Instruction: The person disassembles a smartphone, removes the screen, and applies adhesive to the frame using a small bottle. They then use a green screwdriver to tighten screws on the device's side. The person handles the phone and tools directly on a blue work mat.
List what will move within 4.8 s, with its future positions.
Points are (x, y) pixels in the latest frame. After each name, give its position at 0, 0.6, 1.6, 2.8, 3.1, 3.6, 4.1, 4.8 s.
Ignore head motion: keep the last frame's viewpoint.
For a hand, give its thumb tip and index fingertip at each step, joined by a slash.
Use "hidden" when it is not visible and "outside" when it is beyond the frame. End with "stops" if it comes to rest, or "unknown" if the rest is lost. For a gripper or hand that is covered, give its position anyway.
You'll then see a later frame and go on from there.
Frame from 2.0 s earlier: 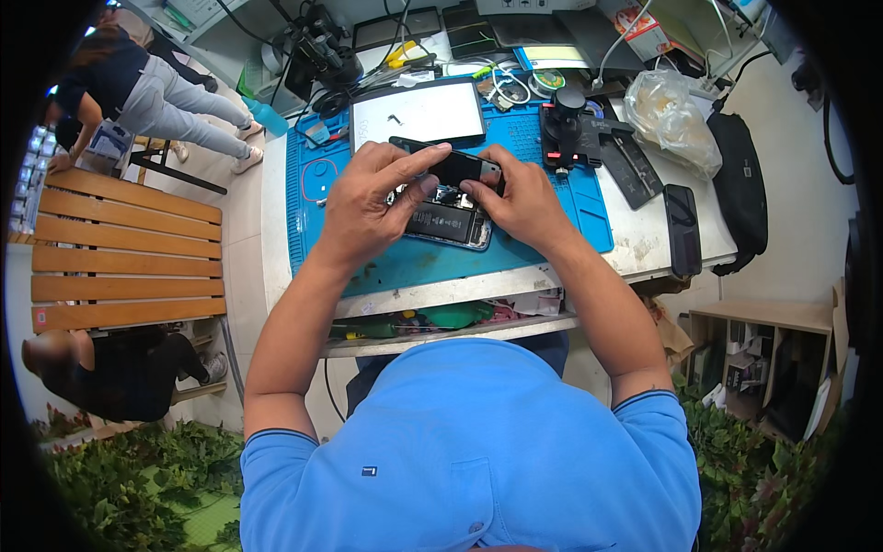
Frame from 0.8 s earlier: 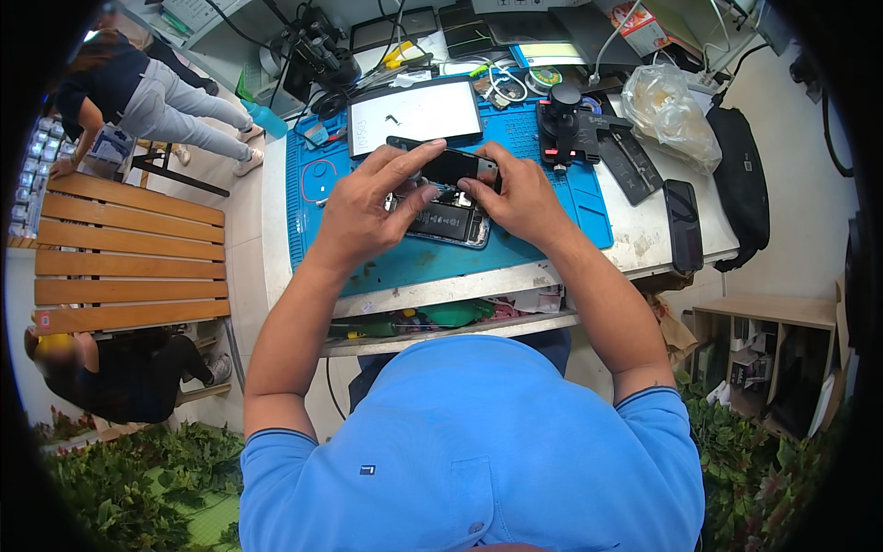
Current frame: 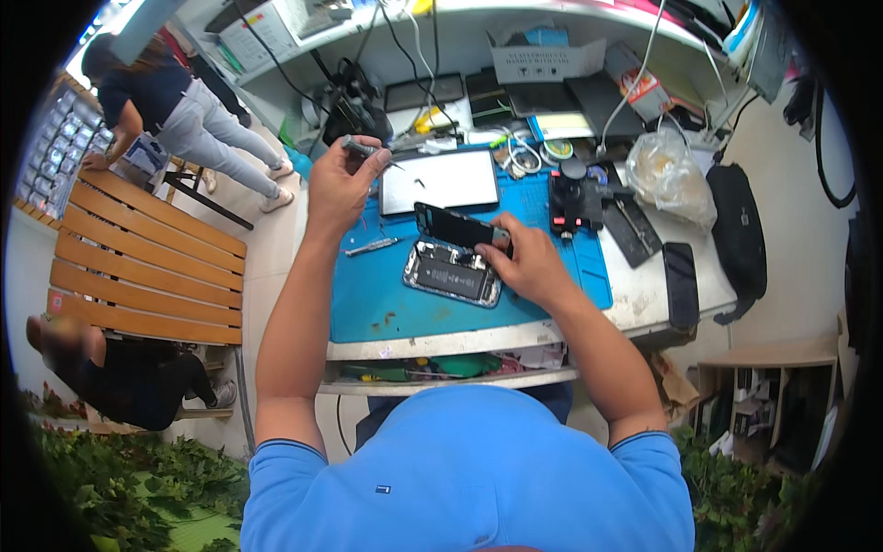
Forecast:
gray precision screwdriver: (367, 152) (388, 142) (440, 232) stops
left hand: (387, 156)/(380, 146) (405, 157)/(387, 135) (456, 244)/(454, 196) (457, 245)/(458, 199) (456, 235)/(464, 193) (451, 232)/(469, 199) (448, 233)/(469, 198) (453, 240)/(472, 197)

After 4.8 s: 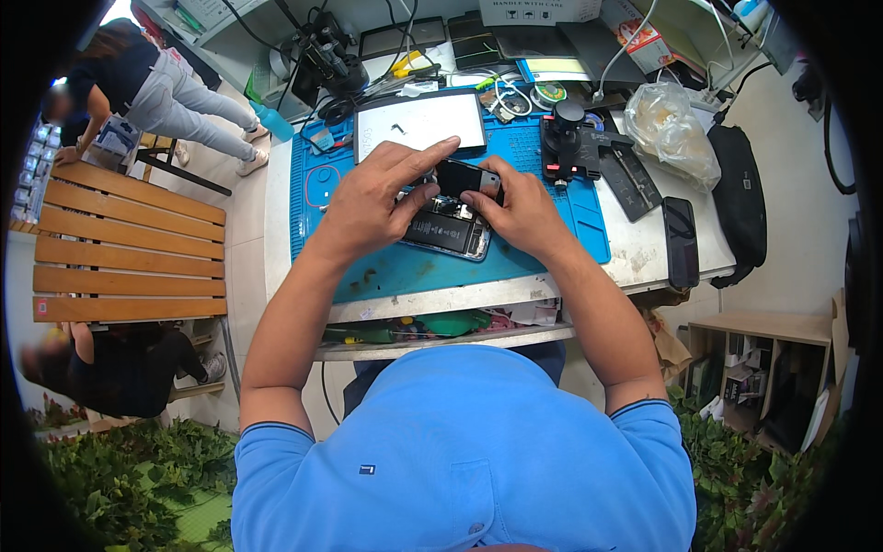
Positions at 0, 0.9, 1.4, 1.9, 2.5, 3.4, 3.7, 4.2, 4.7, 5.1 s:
gray precision screwdriver: (425, 181) (358, 124) (343, 85) (342, 82) (363, 225) hidden hidden hidden hidden hidden
left hand: (435, 188)/(455, 139) (384, 141)/(349, 82) (372, 99)/(352, 85) (378, 98)/(353, 82) (361, 227)/(356, 185) (427, 211)/(446, 194) (422, 206)/(445, 186) (426, 209)/(441, 194) stops

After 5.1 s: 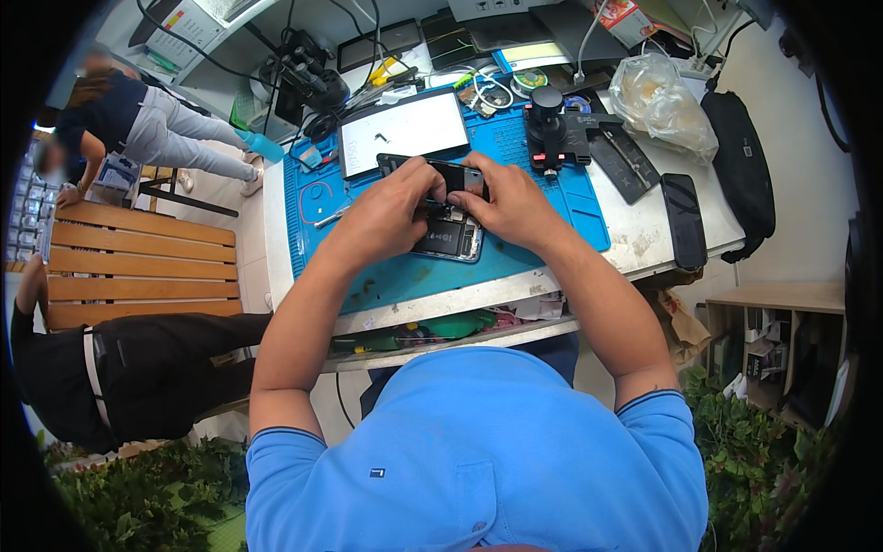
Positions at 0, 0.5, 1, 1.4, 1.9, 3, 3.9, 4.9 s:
gray precision screwdriver: hidden hidden hidden hidden hidden (347, 246) (347, 246) (293, 198)
small metal connector bracket: hidden hidden hidden (424, 203) (386, 193) (407, 203) (344, 193) hidden
left hand: (416, 220)/(431, 197) (417, 221)/(430, 198) (414, 218)/(424, 200) (409, 204)/(416, 186) (385, 195)/(380, 177) (425, 202)/(419, 190) (327, 200)/(318, 189) (331, 201)/(332, 185)
right hand: (453, 198)/(462, 173) (452, 200)/(464, 174) (452, 201)/(464, 175) (445, 212)/(461, 179) (446, 205)/(460, 175) (446, 203)/(460, 178) (447, 200)/(459, 184) (451, 198)/(470, 191)

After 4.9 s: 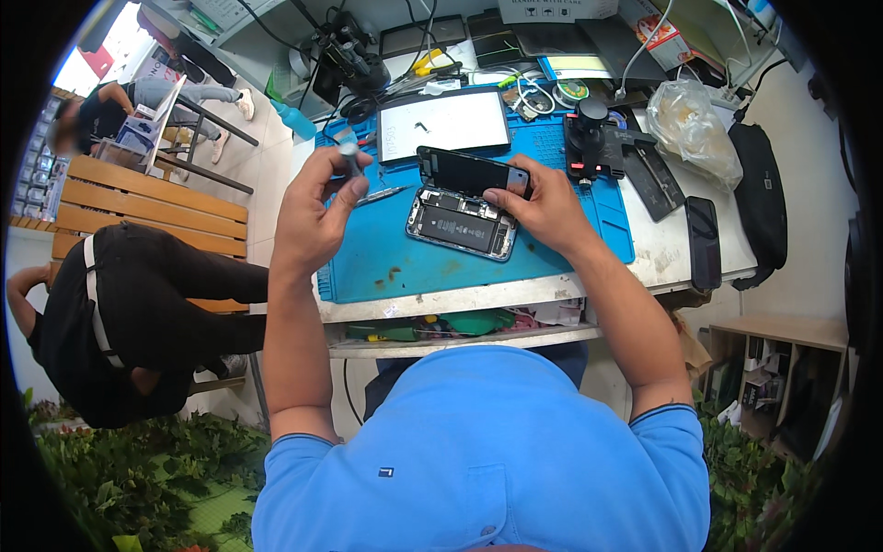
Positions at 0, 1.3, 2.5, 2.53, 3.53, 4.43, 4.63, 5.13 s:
gray precision screwdriver: (352, 167) (415, 180) (419, 175) (419, 176) (420, 179) (364, 92) stops
left hand: (368, 182)/(371, 166) (432, 196)/(426, 145) (419, 181)/(430, 147) (420, 183)/(431, 147) (430, 193)/(433, 142) (376, 85)/(364, 86) (393, 95)/(368, 82) (398, 113)/(370, 83)

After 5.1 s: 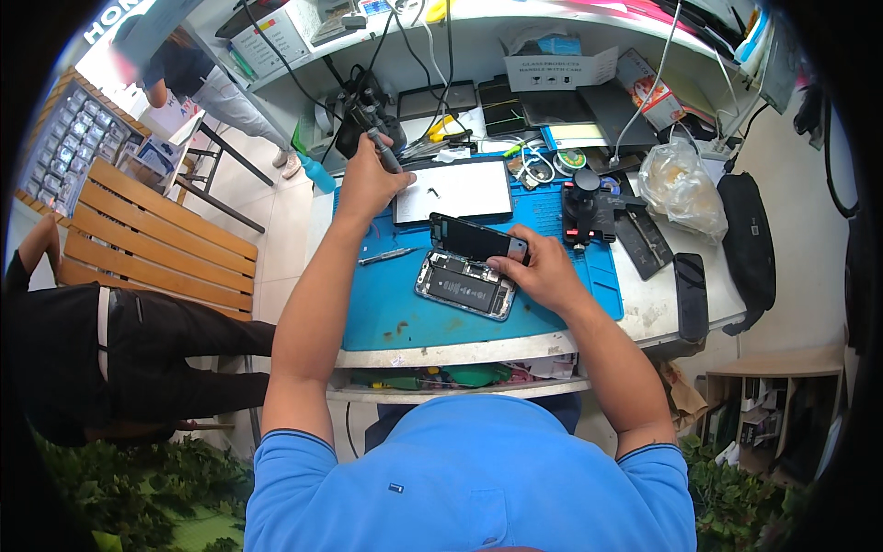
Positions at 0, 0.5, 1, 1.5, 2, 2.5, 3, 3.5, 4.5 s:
gray precision screwdriver: (388, 157) (422, 209) (431, 232) stops
left hand: (411, 176)/(387, 146) (441, 232)/(428, 177) (445, 249)/(443, 206) (443, 245)/(439, 202) (438, 239)/(444, 208) (437, 233)/(446, 207) (432, 231)/(443, 204) (433, 233)/(446, 202) (437, 242)/(448, 204)

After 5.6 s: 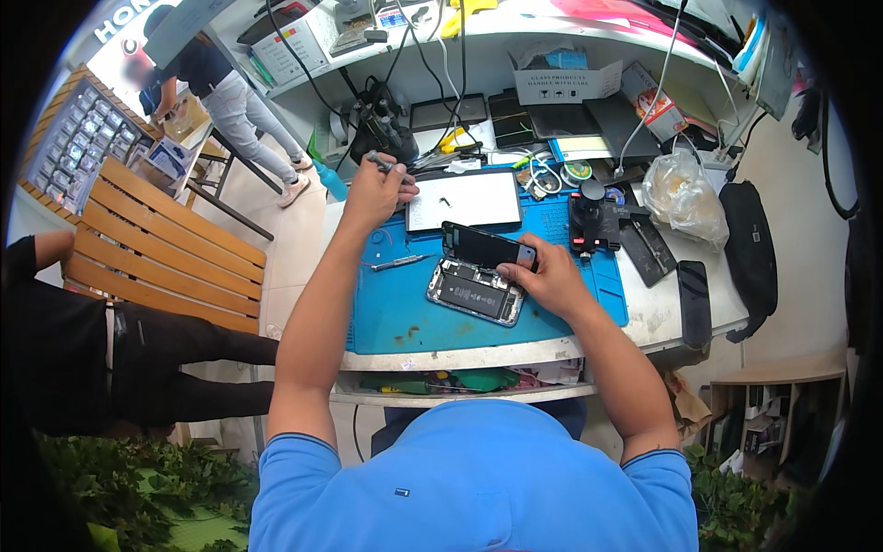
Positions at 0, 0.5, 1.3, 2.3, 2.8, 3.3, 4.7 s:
gray precision screwdriver: (386, 168) (403, 162) (405, 166) (409, 236) (414, 247) (414, 247) (429, 252)
left hand: (403, 165)/(393, 161) (421, 182)/(404, 158) (425, 195)/(408, 161) (434, 249)/(419, 205) (434, 257)/(424, 214) (434, 256)/(423, 214) (429, 250)/(437, 221)

